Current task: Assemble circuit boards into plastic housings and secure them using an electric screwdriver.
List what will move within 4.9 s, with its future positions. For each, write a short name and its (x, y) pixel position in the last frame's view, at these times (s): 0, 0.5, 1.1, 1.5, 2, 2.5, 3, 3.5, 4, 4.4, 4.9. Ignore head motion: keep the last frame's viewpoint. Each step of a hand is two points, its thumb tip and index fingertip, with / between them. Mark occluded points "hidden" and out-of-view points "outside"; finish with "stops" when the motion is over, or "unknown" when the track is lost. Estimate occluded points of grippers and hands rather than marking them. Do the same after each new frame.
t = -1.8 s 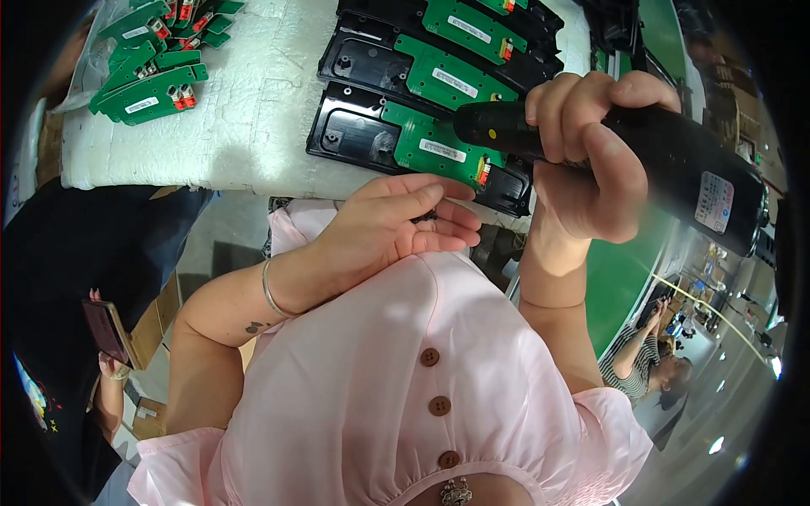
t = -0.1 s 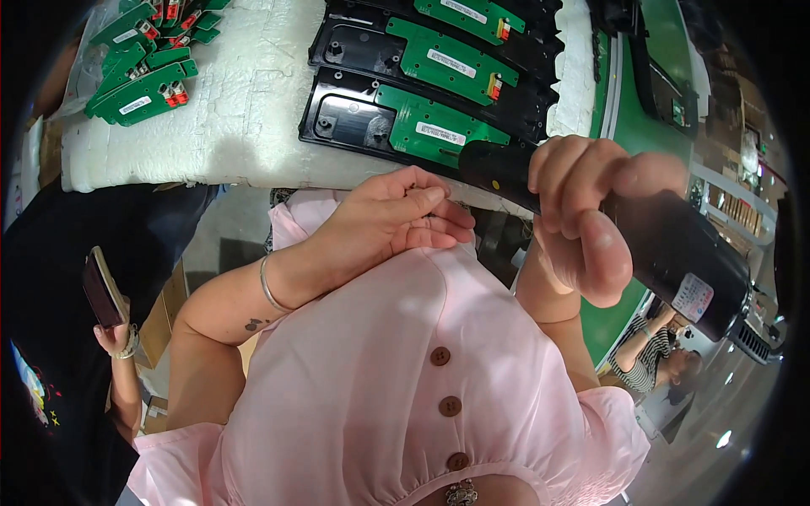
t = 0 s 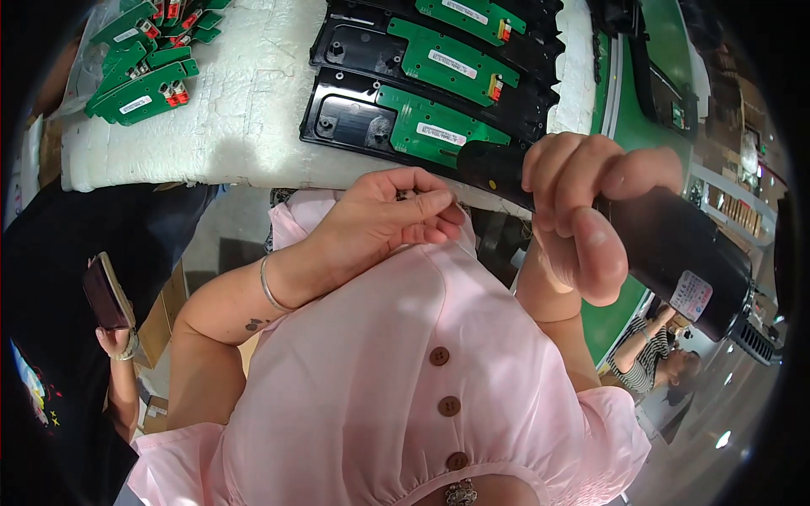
black electric screwdriver: (614, 219) (618, 257) (615, 278) (621, 232) (620, 225) (629, 273) (628, 273) (640, 187) (636, 165) (643, 245) (636, 235)
handful of small black screws: (405, 195) hidden hidden hidden hidden hidden hidden (455, 208) (429, 176) hidden hidden
left hand: (439, 187)/(457, 198) (438, 175)/(452, 181) (451, 168)/(475, 184) (454, 192)/(474, 202) (450, 188)/(464, 184) (462, 169)/(477, 176) (462, 165)/(475, 174) (462, 171)/(486, 179) (465, 174)/(478, 171) (458, 160)/(476, 155) (477, 159)/(503, 179)
right hand: (588, 219)/(624, 175) (644, 301)/(690, 271) (641, 349)/(696, 322) (616, 245)/(651, 203) (595, 226)/(627, 188) (653, 355)/(711, 324) (653, 348)/(707, 317) (635, 192)/(670, 135) (612, 158)/(636, 111) (686, 331)/(737, 297) (659, 300)/(720, 274)

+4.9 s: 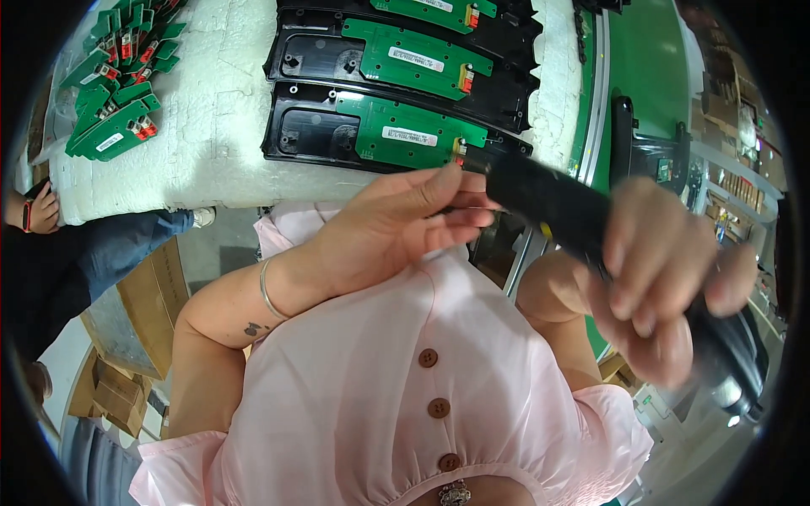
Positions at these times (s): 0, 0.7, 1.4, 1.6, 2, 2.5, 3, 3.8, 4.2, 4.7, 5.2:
black electric screwdriver: (620, 253) (627, 142) (689, 123) (715, 112) (685, 205) (633, 149) (632, 144) (652, 132) (664, 151) (643, 111) (657, 124)
handful of small black screws: hidden (395, 178) hidden hidden hidden (408, 186) (412, 169) (419, 141) (271, 134) (143, 152) (83, 171)
left hand: (443, 164)/(476, 182) (430, 169)/(449, 173) (418, 171)/(435, 171) (414, 172)/(429, 171) (419, 161)/(438, 159) (424, 151)/(441, 150) (429, 147)/(449, 145) (431, 101)/(463, 120) (413, 105)/(423, 120) (65, 145)/(69, 143) (67, 160)/(78, 144)
right hand: (646, 328)/(719, 306) (626, 146)/(647, 71) (690, 151)/(637, 20) (759, 205)/(666, 12) unknown

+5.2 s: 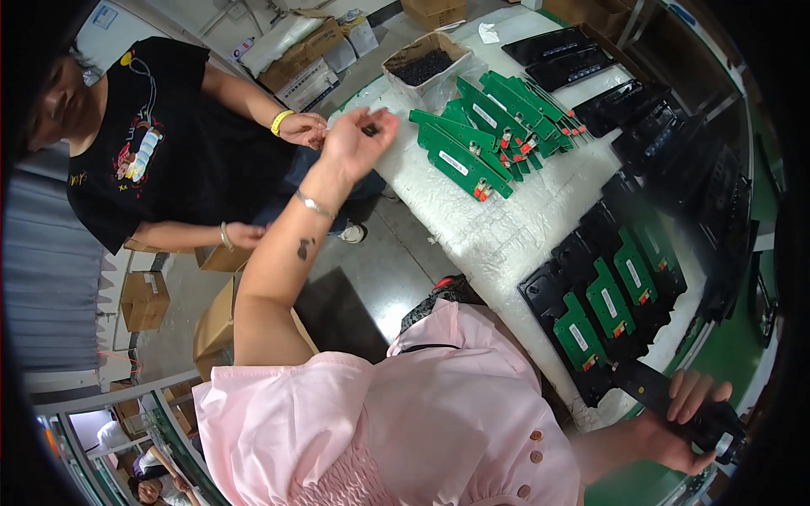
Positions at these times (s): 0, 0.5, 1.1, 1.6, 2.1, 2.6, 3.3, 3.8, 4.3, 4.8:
black electric screwdriver: (673, 402) (679, 427) (672, 442) (670, 429) (655, 442) (657, 407) (635, 402) (632, 420) (619, 445) (650, 418)
handful of small black screws: (370, 129) hidden hidden hidden hidden (548, 361) (540, 356) (547, 370) (554, 385) (544, 375)
left hand: (371, 107)/(385, 110) (540, 235)/(550, 239) (599, 324)/(607, 325) (607, 327)/(611, 332) (591, 343)/(590, 356) (562, 372)/(565, 382) (559, 368)/(565, 374) (564, 362)/(570, 368) (577, 367)/(579, 387) (559, 362)/(561, 373)
right hand: (708, 445)/(715, 394) (700, 466)/(712, 406) (687, 465)/(711, 443) (683, 466)/(704, 448) (659, 475)/(695, 453) (659, 412)/(691, 381) (620, 393)/(649, 383) (633, 445)/(667, 436) (613, 486)/(654, 473) (646, 413)/(675, 400)

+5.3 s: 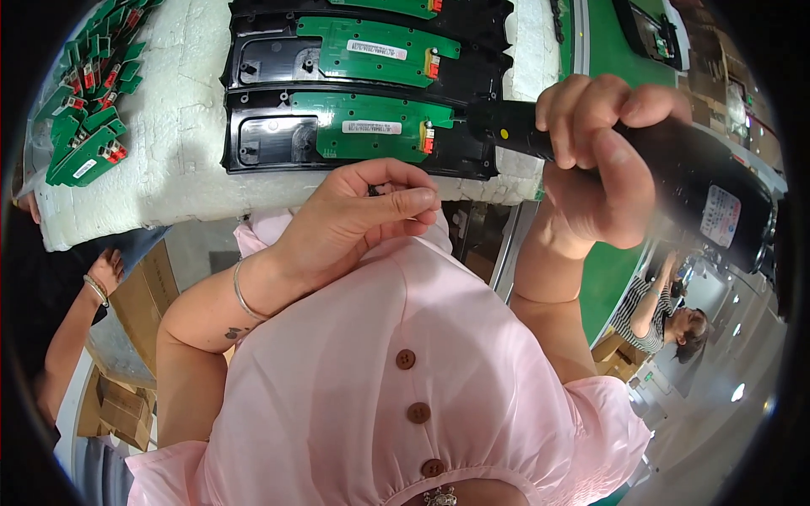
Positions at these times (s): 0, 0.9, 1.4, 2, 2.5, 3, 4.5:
black electric screwdriver: (626, 154) (501, 235) (434, 224) (361, 394) (286, 163) (259, 66) (589, 73)
handful of small black screws: (377, 191) (348, 216) (315, 209) (335, 213) (355, 217) (359, 185) hidden
left hand: (419, 189)/(430, 182) (338, 166)/(388, 173) (349, 196)/(373, 195) (310, 166)/(334, 161) (359, 159)/(402, 160) (368, 145)/(404, 140) (269, 177)/(276, 109)
right hand: (605, 154)/(642, 103) (561, 249)/(653, 126) (370, 214)/(401, 108) (574, 464)/(667, 480) unknown

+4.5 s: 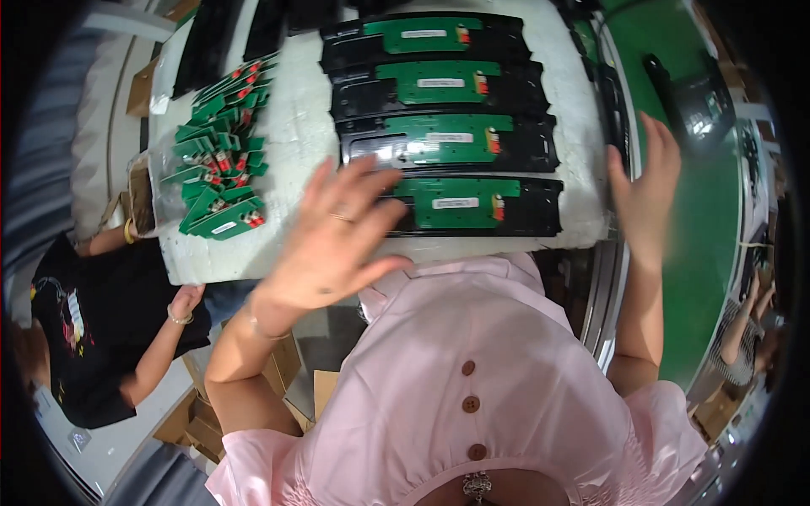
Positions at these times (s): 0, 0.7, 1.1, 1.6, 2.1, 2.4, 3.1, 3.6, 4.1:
black housing with green circuit board: (449, 206) (432, 145) (444, 184) (449, 180) hidden hidden hidden hidden hidden
black housing with green circuit board: (445, 142) (467, 144) (476, 145) hidden hidden hidden hidden hidden hidden
black housing with green circuit board: (438, 87) (438, 87) (427, 83) (430, 42) (483, 229) (494, 268) hidden hidden hidden
black plastic housing panel: (202, 48) (202, 48) (202, 48) (202, 48) (202, 48) (202, 48) (207, 32) (204, 28) (380, 157)
left hand: (383, 250)/(382, 198) (441, 168)/(451, 120) (449, 215)/(470, 160) (453, 222)/(483, 158) (409, 266)/(436, 180) (408, 272)/(453, 213) (221, 46)/(206, 48) (222, 30)/(186, 31) (411, 268)/(352, 176)
right hand: (617, 152)/(639, 120) (483, 155)/(475, 104) (457, 99)/(442, 76) (440, 65)/(423, 7) (495, 268)/(472, 176) (490, 298)/(469, 213) (724, 322)/(719, 315) (724, 186)/(729, 159) outside

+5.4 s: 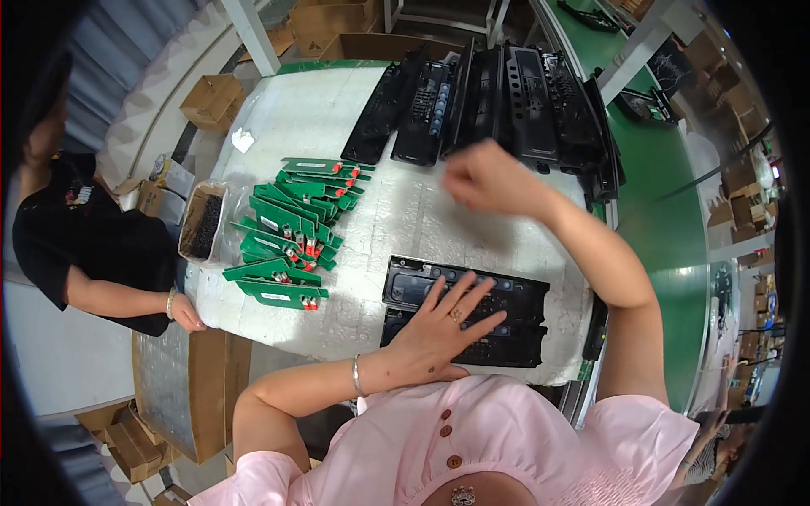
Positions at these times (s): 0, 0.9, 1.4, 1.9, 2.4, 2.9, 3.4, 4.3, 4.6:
black plastic housing panel: (463, 339) (454, 359) stops
black plastic housing panel: (466, 288) (454, 303) (455, 314) stops
black plastic housing panel: (427, 111) (464, 208) (464, 258) (459, 281) (460, 269) stops
black plastic housing panel: hidden hidden (399, 182) (468, 155) (477, 229) (463, 221) stops
left hand: (469, 369)/(501, 313) (466, 340)/(476, 294) (411, 154)/(425, 148) (439, 127)/(459, 115) (473, 211)/(483, 201) (411, 263)/(389, 222) (398, 311)/(387, 269) (289, 325)/(295, 311) (289, 326)/(296, 312)
right hand: (452, 177)/(463, 186) (490, 186)/(492, 179) (499, 238)/(496, 235) (485, 260)/(483, 257) (553, 233)/(553, 211) (569, 260)/(566, 240) (542, 309)/(552, 275) (290, 285)/(266, 264) (280, 284)/(271, 273)

